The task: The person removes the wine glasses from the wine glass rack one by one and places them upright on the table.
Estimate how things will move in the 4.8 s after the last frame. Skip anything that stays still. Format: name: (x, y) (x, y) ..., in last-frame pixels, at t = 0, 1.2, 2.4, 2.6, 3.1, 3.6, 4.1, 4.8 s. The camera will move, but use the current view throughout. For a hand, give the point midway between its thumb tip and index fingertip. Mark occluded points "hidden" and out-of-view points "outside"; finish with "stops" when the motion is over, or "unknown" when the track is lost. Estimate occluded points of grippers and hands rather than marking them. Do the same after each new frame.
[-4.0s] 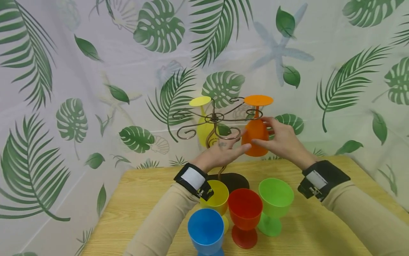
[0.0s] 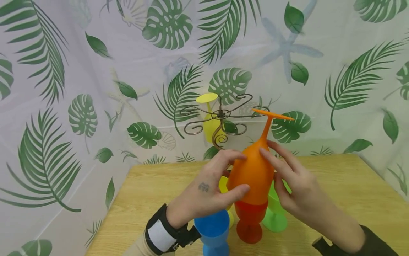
orange plastic wine glass: (255, 164) (264, 172) (267, 192) (268, 196) (264, 208) (262, 213) (262, 216) (259, 220)
left hand: (251, 168) (246, 164) (248, 167) (250, 170) (254, 181) (253, 192) (257, 199) (255, 204)
right hand: (267, 159) (268, 176) (269, 184) (270, 187) (266, 196) (265, 201) (265, 205) (263, 206)

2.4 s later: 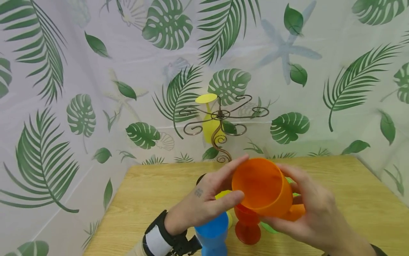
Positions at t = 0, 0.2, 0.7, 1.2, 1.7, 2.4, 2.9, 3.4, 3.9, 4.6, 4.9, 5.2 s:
orange plastic wine glass: (267, 192) (268, 197) (263, 209) (261, 214) (261, 217) (258, 221) (254, 228) stops
left hand: (248, 168) (250, 170) (253, 182) (253, 193) (256, 199) (255, 205) (254, 209) (251, 213) (251, 214) (251, 214) (250, 213) (247, 206)
right hand: (269, 185) (269, 187) (266, 197) (264, 201) (264, 205) (262, 207) (257, 210) (255, 213) (254, 216) (253, 214) (253, 214) (258, 211)

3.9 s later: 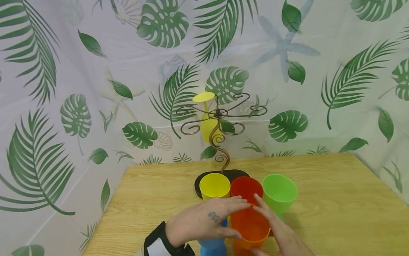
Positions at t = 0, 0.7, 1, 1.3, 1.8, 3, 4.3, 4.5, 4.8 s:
left hand: (249, 214) (250, 214) (249, 213) (245, 206) (220, 168) (207, 125) (214, 121) stops
right hand: (253, 216) (252, 214) (252, 213) (257, 211) (273, 195) (253, 149) (252, 158) stops

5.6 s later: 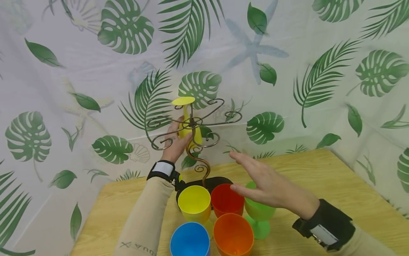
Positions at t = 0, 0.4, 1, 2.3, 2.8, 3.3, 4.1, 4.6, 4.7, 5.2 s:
yellow plastic wine glass: (188, 127) (189, 127) (187, 130) (167, 137) (160, 141) (155, 148) (152, 163) (154, 169) (156, 169) (168, 175)
left hand: (197, 124) (197, 126) (195, 129) (176, 136) (169, 139) (164, 145) (161, 161) (163, 166) (163, 167) (175, 169)
right hand: (234, 166) (234, 166) (234, 166) (233, 170) (234, 171) (234, 172) (232, 180) (222, 189) (221, 191) (215, 194)

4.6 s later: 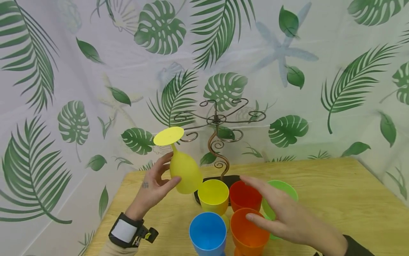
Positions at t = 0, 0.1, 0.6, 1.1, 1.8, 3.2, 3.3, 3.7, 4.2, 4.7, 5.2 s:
yellow plastic wine glass: (181, 164) (183, 164) (197, 170) (221, 175) (242, 183) (259, 203) (260, 205) (267, 208) (276, 211) (281, 211) (288, 208)
left hand: (187, 162) (188, 163) (200, 166) (222, 169) (241, 173) (247, 184) (247, 184) (249, 185) (255, 185) (259, 187) (263, 187)
right hand: (246, 189) (244, 190) (239, 193) (245, 197) (262, 191) (269, 205) (270, 204) (276, 200) (281, 199) (288, 204) (302, 202)

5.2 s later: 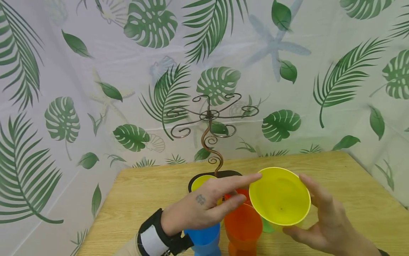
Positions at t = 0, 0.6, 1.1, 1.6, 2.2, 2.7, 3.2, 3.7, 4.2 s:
yellow plastic wine glass: (279, 202) (282, 215) (280, 219) (280, 224) (277, 227) (275, 229) (274, 230) stops
left hand: (255, 182) (260, 193) (261, 200) (264, 205) (261, 210) (257, 215) (255, 216) stops
right hand: (293, 196) (295, 203) (287, 207) (287, 211) (284, 215) (283, 216) (280, 218) (279, 218) (277, 218)

